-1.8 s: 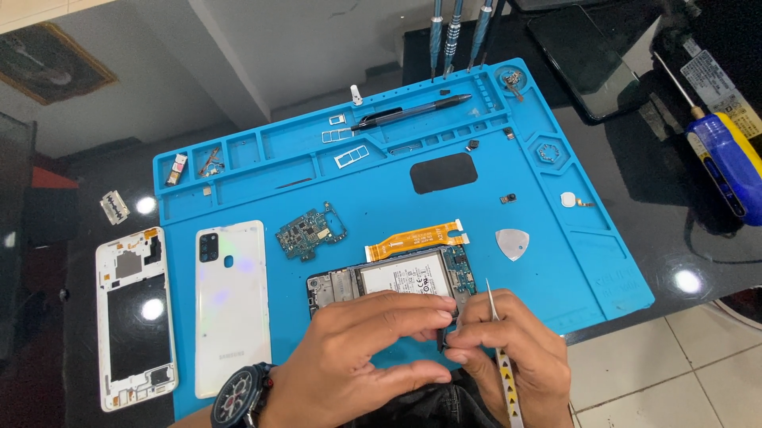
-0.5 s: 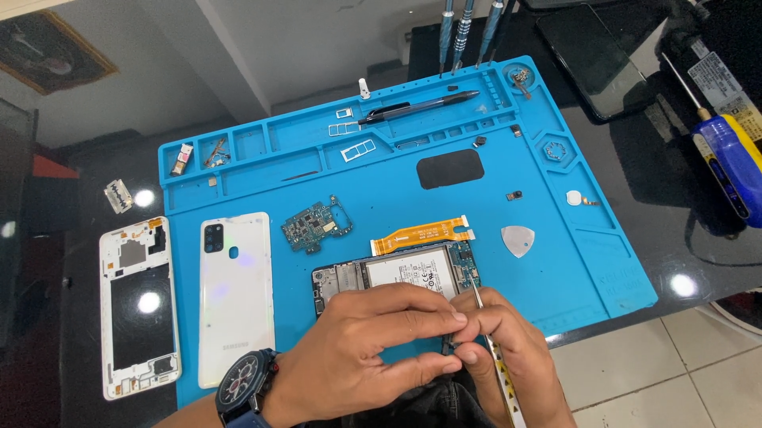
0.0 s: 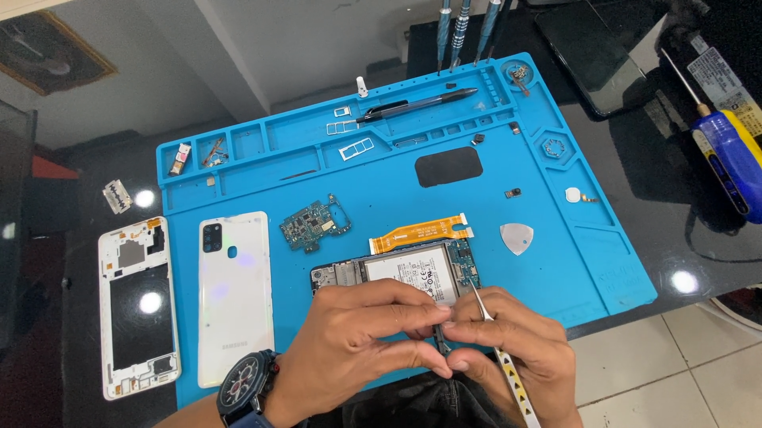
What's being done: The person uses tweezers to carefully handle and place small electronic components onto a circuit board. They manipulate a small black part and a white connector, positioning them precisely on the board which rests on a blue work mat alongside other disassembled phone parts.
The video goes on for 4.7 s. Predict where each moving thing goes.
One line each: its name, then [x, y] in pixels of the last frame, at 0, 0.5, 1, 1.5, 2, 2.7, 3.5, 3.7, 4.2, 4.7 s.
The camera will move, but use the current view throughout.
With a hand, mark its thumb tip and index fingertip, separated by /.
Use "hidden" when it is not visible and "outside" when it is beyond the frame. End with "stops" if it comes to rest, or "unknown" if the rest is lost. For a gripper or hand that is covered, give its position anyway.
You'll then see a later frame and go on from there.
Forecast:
metal tweezers with yellow markings: [506, 366] [501, 370] [495, 365] [548, 343] [565, 240] [595, 271] [507, 365] stops
small black camera bracket: [442, 340] [440, 336] [442, 342] [412, 273] [413, 279] [422, 280] [437, 302] [432, 296] [418, 301] [419, 305]
tiny camera module with connector: hidden hidden hidden [497, 291] [527, 197] stops
left hand: [444, 360]/[452, 310] [442, 353]/[453, 313] [444, 356]/[460, 322] [408, 279]/[418, 259] [408, 294]/[419, 263] [406, 291]/[427, 260] [427, 335]/[424, 298] [430, 334]/[420, 310] [413, 322]/[411, 317] [417, 326]/[413, 311]
right hand: [448, 356]/[446, 328] [446, 342]/[446, 334] [452, 341]/[453, 338] [497, 294]/[505, 290] [531, 202]/[526, 197] [560, 217]/[540, 182] [470, 341]/[468, 330] [472, 340]/[467, 333] [445, 338]/[448, 346] [444, 335]/[453, 341]

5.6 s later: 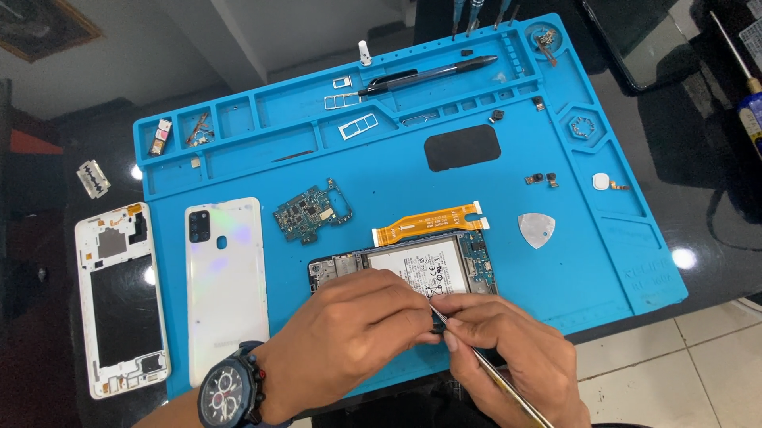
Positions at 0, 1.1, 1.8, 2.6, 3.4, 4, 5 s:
metal tweezers with yellow markings: [498, 376] [528, 378] [538, 402] [538, 396] [549, 402] [557, 405] [491, 341]
small black camera bracket: [437, 322] hidden hidden [449, 333] [447, 340] [440, 327] [440, 321]
left hand: [441, 333]/[428, 324] [427, 329]/[439, 306] [439, 383]/[451, 365] [446, 344]/[448, 313] [443, 355]/[448, 328] [435, 335]/[440, 317] [431, 325]/[447, 303]
right hand: [448, 339]/[455, 342] [462, 342]/[473, 351] [482, 366]/[495, 383] [496, 375]/[503, 376] [478, 366]/[494, 372] [467, 356]/[462, 333] [468, 347]/[479, 254]

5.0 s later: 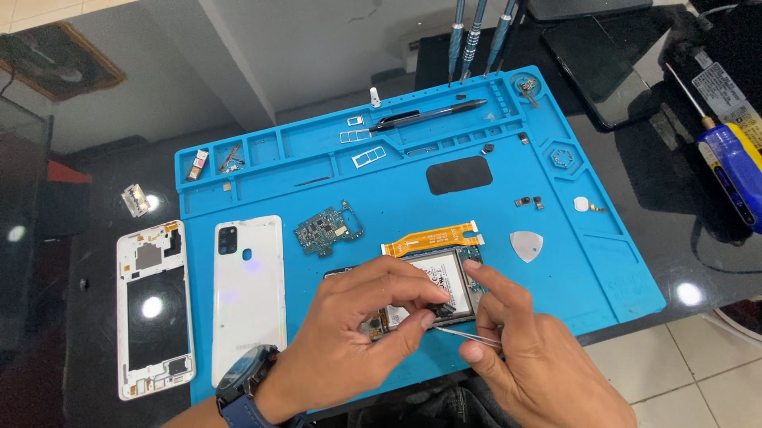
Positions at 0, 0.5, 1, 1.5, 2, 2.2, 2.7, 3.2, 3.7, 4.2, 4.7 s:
metal tweezers with yellow markings: [488, 341] [490, 327] [482, 321] [478, 317] [476, 318] [477, 319] [473, 324] [471, 328] [472, 325] [468, 327] [483, 301]
small black camera bracket: [442, 309] [438, 310] [437, 308] [438, 305] [436, 306] [437, 307] [436, 309] [433, 308] [434, 307] [431, 306] [439, 284]
left hand: [434, 313]/[447, 293] [429, 312]/[443, 300] [429, 314]/[437, 295] [428, 314]/[435, 296] [431, 319]/[436, 296] [430, 319]/[429, 305] [426, 318]/[418, 316] [419, 315]/[409, 323] [419, 313]/[413, 317] [416, 308]/[400, 322] [416, 311]/[407, 308]
right hand: [467, 346]/[476, 265] [459, 330]/[458, 297] [445, 324]/[447, 295] [448, 321]/[452, 297] [443, 323]/[450, 294] [444, 326]/[448, 297] [441, 326]/[445, 302] [438, 319]/[441, 299] [440, 321]/[442, 296] [437, 316]/[435, 298] [454, 288]/[452, 268]

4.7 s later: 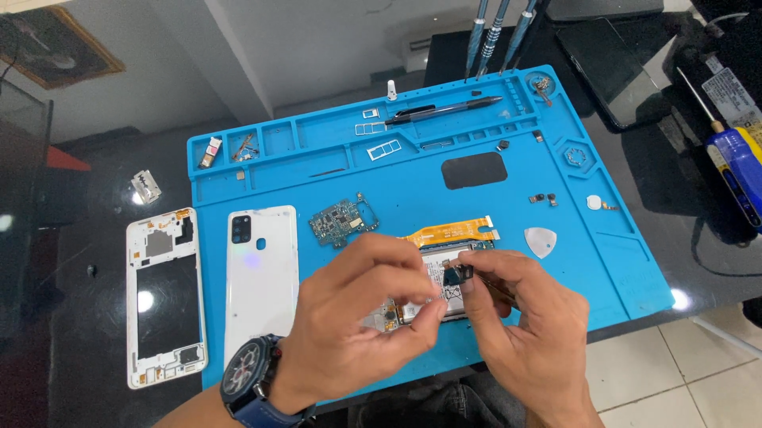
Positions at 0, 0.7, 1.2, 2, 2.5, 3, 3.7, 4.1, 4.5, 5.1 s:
metal tweezers with yellow markings: [500, 291] [526, 328] [559, 318] [600, 298] stops
small black camera bracket: [456, 275] [456, 293] [510, 277] [574, 267] stops
larger square camera module: hidden hidden hidden [525, 155] [532, 143] [531, 139] [524, 140] stops
left hand: [439, 298]/[432, 294] [442, 316]/[449, 298] [441, 313]/[444, 295] [525, 166]/[536, 151] [533, 154]/[538, 126] [539, 149]/[547, 127] [538, 185]/[523, 183] [530, 161]/[514, 156] [555, 203]/[547, 188] [556, 192]/[550, 189]
right hand: [471, 278]/[469, 259] [460, 334]/[475, 282] [511, 300]/[523, 284] [564, 288]/[581, 274] [565, 291]/[582, 278] stops

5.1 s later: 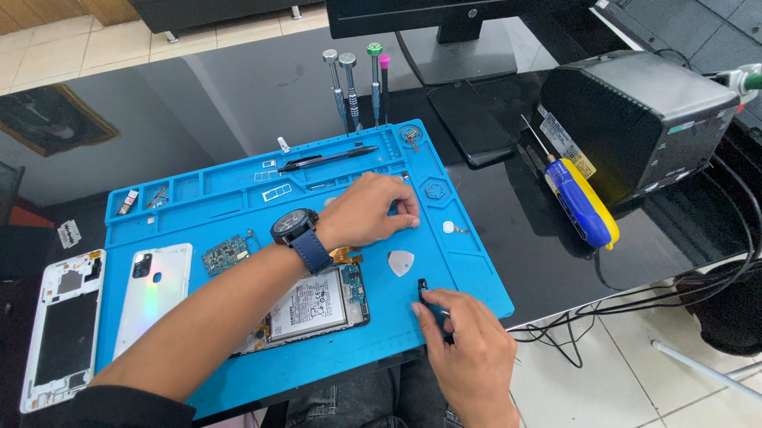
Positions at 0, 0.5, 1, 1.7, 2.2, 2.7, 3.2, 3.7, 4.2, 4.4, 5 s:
metal tweezers with yellow markings: [444, 315] [446, 315] [445, 318] [447, 313] [444, 314] [442, 317] [431, 312] [464, 319] [463, 308] [462, 305] [461, 296]
small black camera bracket: [423, 289] [423, 289] [423, 291] [424, 288] [421, 289] [419, 290] [406, 286] [379, 274] [407, 270] [415, 267] [437, 258]
tiny camera module with connector: [416, 222] [415, 190] stops
orange flex ribbon cable: [341, 256] [341, 256] [328, 258] [345, 255] [358, 227] [374, 195] [384, 223] stops
left hand: [419, 222]/[415, 220] [419, 191]/[412, 187] [313, 270]/[319, 247] [333, 271]/[319, 264] [385, 264]/[368, 254] [393, 222]/[398, 221] [270, 301]/[259, 268] [117, 423]/[93, 405] [195, 350]/[166, 322] [211, 283]/[195, 289] [240, 285]/[218, 265]
right hand: [416, 311]/[428, 297] [418, 311]/[429, 297] [418, 309]/[428, 298] [420, 306]/[431, 295] [418, 305]/[427, 293] [417, 304]/[424, 294] [411, 307]/[417, 293] [385, 292]/[383, 280] [413, 290]/[413, 273] [420, 293]/[421, 271] [435, 294]/[443, 264]

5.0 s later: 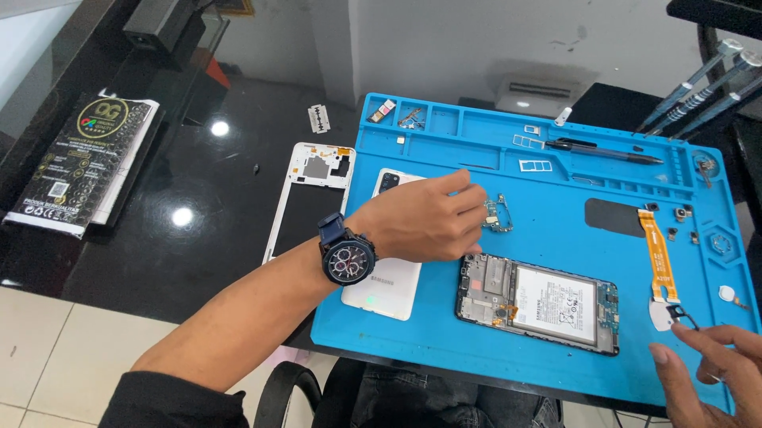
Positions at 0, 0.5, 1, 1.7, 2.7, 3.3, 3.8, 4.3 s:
metal tweezers with yellow markings: [714, 376] [712, 190] [587, 213] outside [749, 93] stops
small black camera bracket: [681, 316] [674, 94] [509, 199] [498, 199] [501, 211] [561, 189] [615, 197] [615, 209]
left hand: [480, 251]/[464, 219] [535, 226]/[513, 194] [509, 212]/[517, 187] [496, 218]/[505, 193] [498, 229]/[512, 201] [488, 237]/[500, 184] [479, 238]/[494, 188] [489, 234]/[509, 195]
right hand: [658, 351]/[684, 325] [730, 161]/[683, 116] [554, 219]/[519, 202] [732, 123]/[728, 127] [674, 127]/[685, 131] [560, 209]/[562, 192] [622, 205]/[620, 195] [622, 203]/[622, 194]

